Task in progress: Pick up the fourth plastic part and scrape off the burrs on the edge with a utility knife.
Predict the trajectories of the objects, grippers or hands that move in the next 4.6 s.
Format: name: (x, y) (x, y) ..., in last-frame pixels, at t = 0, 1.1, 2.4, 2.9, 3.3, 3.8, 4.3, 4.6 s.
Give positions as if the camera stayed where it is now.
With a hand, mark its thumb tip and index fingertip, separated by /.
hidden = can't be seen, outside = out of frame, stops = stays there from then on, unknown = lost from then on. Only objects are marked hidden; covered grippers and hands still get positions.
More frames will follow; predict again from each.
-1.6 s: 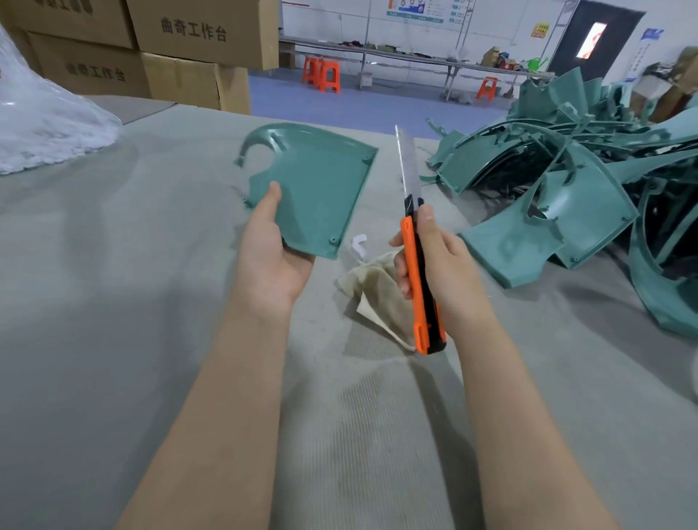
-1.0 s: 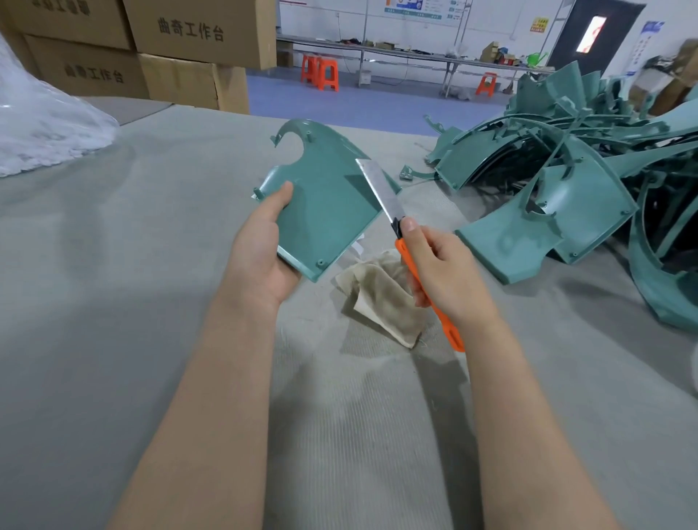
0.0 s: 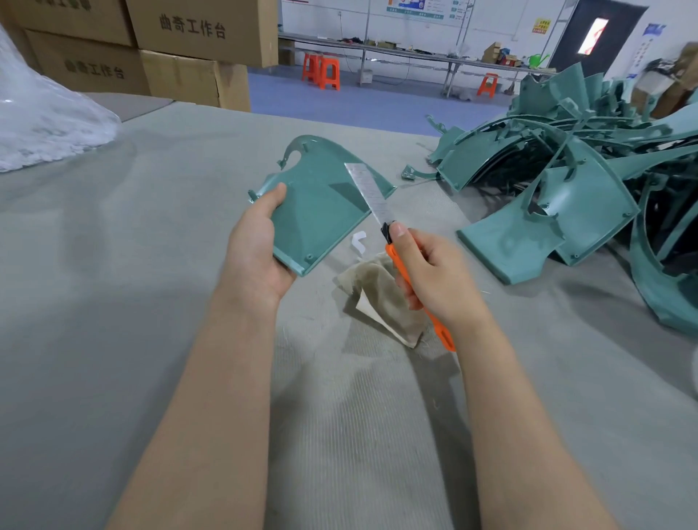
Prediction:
green curved plastic part: (321, 202) (309, 193) (267, 163) (352, 158) (362, 203) (355, 207) (332, 204) (320, 188)
orange and black utility knife: (400, 262) (402, 269) (386, 288) (430, 244) (462, 244) (457, 247) (436, 252) (433, 252)
left hand: (290, 187)/(303, 185) (277, 181)/(289, 179) (234, 175)/(264, 161) (356, 163)/(366, 167) (329, 189)/(344, 194) (343, 211)/(358, 205) (324, 195)/(320, 188) (314, 175)/(311, 172)
right hand: (388, 222)/(397, 268) (386, 231)/(397, 275) (358, 245)/(374, 293) (402, 223)/(408, 220) (433, 229)/(438, 223) (423, 234)/(430, 225) (449, 196)/(418, 244) (443, 194)/(414, 250)

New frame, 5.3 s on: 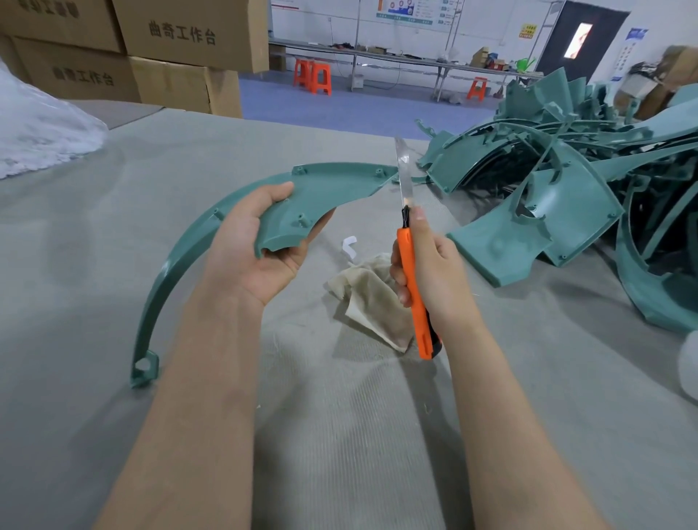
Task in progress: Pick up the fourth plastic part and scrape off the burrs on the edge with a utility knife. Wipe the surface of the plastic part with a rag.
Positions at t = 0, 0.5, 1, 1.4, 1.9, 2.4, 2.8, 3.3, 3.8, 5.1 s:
green curved plastic part: (305, 197) (297, 203) (298, 197) (300, 198) (293, 200) (286, 197) (294, 214) (300, 198) (302, 203) (367, 209)
orange and black utility knife: (410, 262) (370, 272) (376, 256) (365, 261) (348, 271) (358, 260) (361, 247) (459, 313) hidden (474, 322)
off-white rag: (371, 299) (371, 299) (371, 299) (371, 299) (371, 299) (371, 299) (371, 299) (371, 299) (422, 226) (415, 269)
left hand: (299, 188)/(300, 185) (295, 191)/(292, 188) (292, 184)/(288, 184) (296, 187)/(297, 186) (291, 186)/(293, 186) (264, 179)/(282, 181) (285, 191)/(301, 196) (318, 201)/(320, 201) (320, 200)/(323, 203) (378, 221)/(380, 217)
right hand: (412, 205)/(390, 266) (364, 224)/(372, 281) (381, 209)/(383, 266) (369, 217)/(368, 270) (345, 228)/(357, 278) (356, 216)/(357, 269) (349, 224)/(357, 266) (447, 274)/(457, 285) (426, 224)/(428, 227) (440, 228)/(410, 237)

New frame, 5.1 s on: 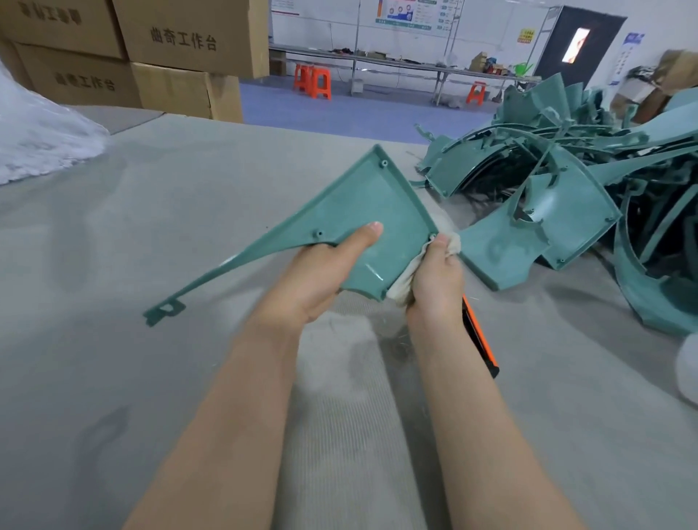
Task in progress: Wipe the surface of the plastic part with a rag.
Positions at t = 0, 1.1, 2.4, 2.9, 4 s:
green curved plastic part: (365, 213) (383, 196) (339, 255) (354, 194) (331, 211)
off-white rag: (412, 273) (441, 218) (373, 211) (320, 227) (399, 228)
left hand: (376, 225)/(379, 221) (393, 219)/(398, 225) (340, 214)/(367, 223) (321, 210)/(350, 216) (293, 204)/(330, 206)
right hand: (438, 232)/(408, 241) (424, 225)/(422, 228) (385, 240)/(381, 196) (324, 261)/(310, 226) (413, 214)/(397, 221)

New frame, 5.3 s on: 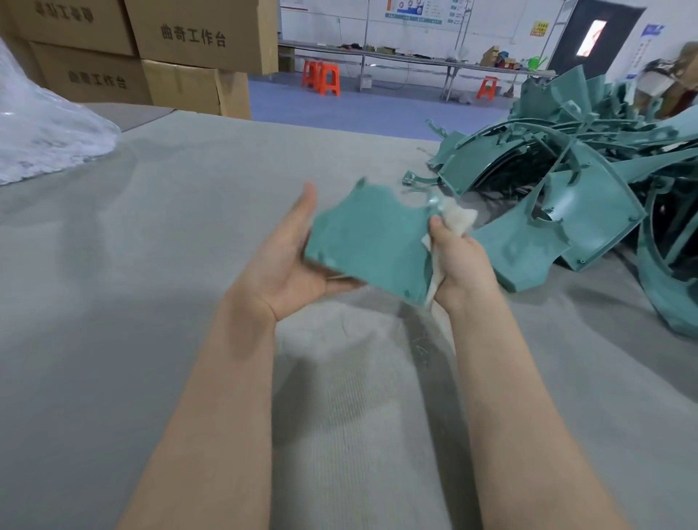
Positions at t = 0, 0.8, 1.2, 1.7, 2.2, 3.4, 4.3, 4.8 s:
green curved plastic part: (373, 240) (361, 223) (318, 201) (315, 198) (360, 180) (351, 208) (358, 177) (350, 172)
off-white rag: (453, 221) (441, 267) (474, 246) (359, 204) (480, 232) (425, 192) (330, 196) (345, 201)
left hand: (318, 184)/(365, 215) (350, 234)/(361, 220) (311, 208)/(322, 197) (334, 216)/(346, 205) (353, 200)/(365, 202) (336, 204)/(342, 191) (309, 182)/(344, 185) (332, 180)/(356, 193)
right hand: (425, 219)/(415, 218) (450, 241)/(444, 238) (485, 238)/(477, 235) (354, 220)/(366, 177) (503, 212)/(478, 216) (437, 201)/(446, 172) (324, 228)/(318, 194) (331, 225)/(343, 200)

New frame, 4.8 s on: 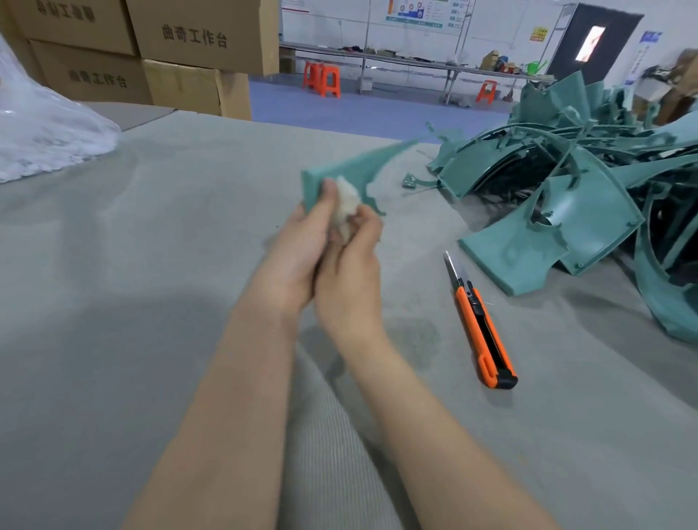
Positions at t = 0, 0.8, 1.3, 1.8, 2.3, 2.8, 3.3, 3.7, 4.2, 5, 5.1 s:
green curved plastic part: (351, 175) (354, 283) (346, 270) (334, 250) (375, 220) (372, 217) (354, 268) (345, 256) (324, 311) (340, 261) (344, 240)
off-white rag: (346, 203) (409, 217) (402, 284) (502, 200) (336, 178) (305, 184) (357, 132) (387, 224) (317, 163) (389, 245) (398, 224)
left hand: (332, 182)/(357, 195) (381, 215)/(380, 250) (362, 202)/(364, 238) (320, 189)/(334, 212) (290, 175)/(356, 186) (281, 174)/(333, 169) (342, 189)/(378, 185) (331, 223)/(351, 214) (279, 146)/(354, 167) (296, 217)/(296, 231) (313, 206)/(320, 211)
right hand: (331, 228)/(343, 203) (418, 231)/(409, 242) (435, 249)/(428, 260) (533, 200)/(511, 205) (332, 209)/(342, 182) (313, 215)/(320, 175) (368, 143)/(364, 146) (396, 209)/(387, 213) (328, 190)/(327, 162) (392, 226)/(395, 217) (402, 212)/(404, 203)

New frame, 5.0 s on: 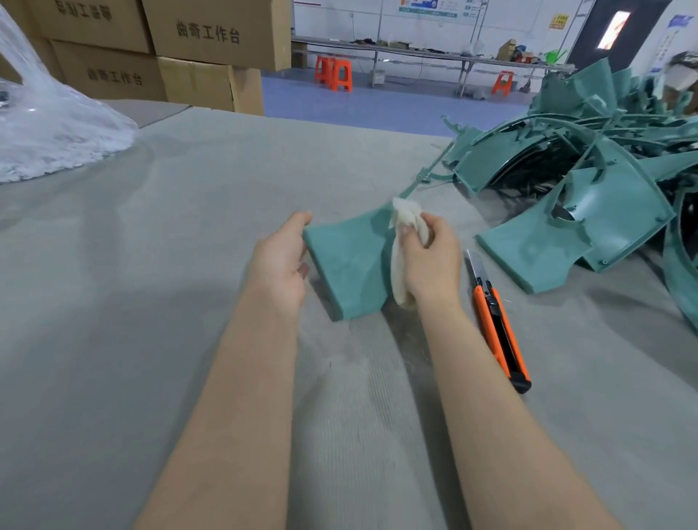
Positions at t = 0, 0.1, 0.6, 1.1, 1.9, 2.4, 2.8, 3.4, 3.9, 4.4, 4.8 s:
green curved plastic part: (356, 257) (360, 236) (320, 166) (348, 179) (377, 190) (389, 223) (382, 215) (381, 230) (387, 228) (407, 249) (390, 227)
off-white rag: (405, 240) (415, 219) (356, 183) (419, 213) (433, 200) (460, 225) (465, 201) (429, 225) (486, 216) (472, 212) (494, 213)
left hand: (311, 212)/(311, 226) (328, 201)/(335, 206) (324, 186)/(356, 182) (340, 186)/(352, 179) (381, 210)/(387, 196) (379, 224)/(384, 214) (378, 221)/(383, 209) (373, 229)/(378, 216) (378, 236)/(386, 229) (409, 265)/(423, 251) (379, 242)/(397, 230)
right hand: (409, 221)/(411, 212) (418, 207)/(421, 197) (353, 210)/(357, 177) (432, 206)/(415, 207) (423, 203)/(424, 198) (461, 216)/(454, 241) (448, 194)/(438, 197) (421, 214)/(414, 222) (516, 192)/(493, 193) (461, 206)/(474, 202) (503, 195)/(513, 193)

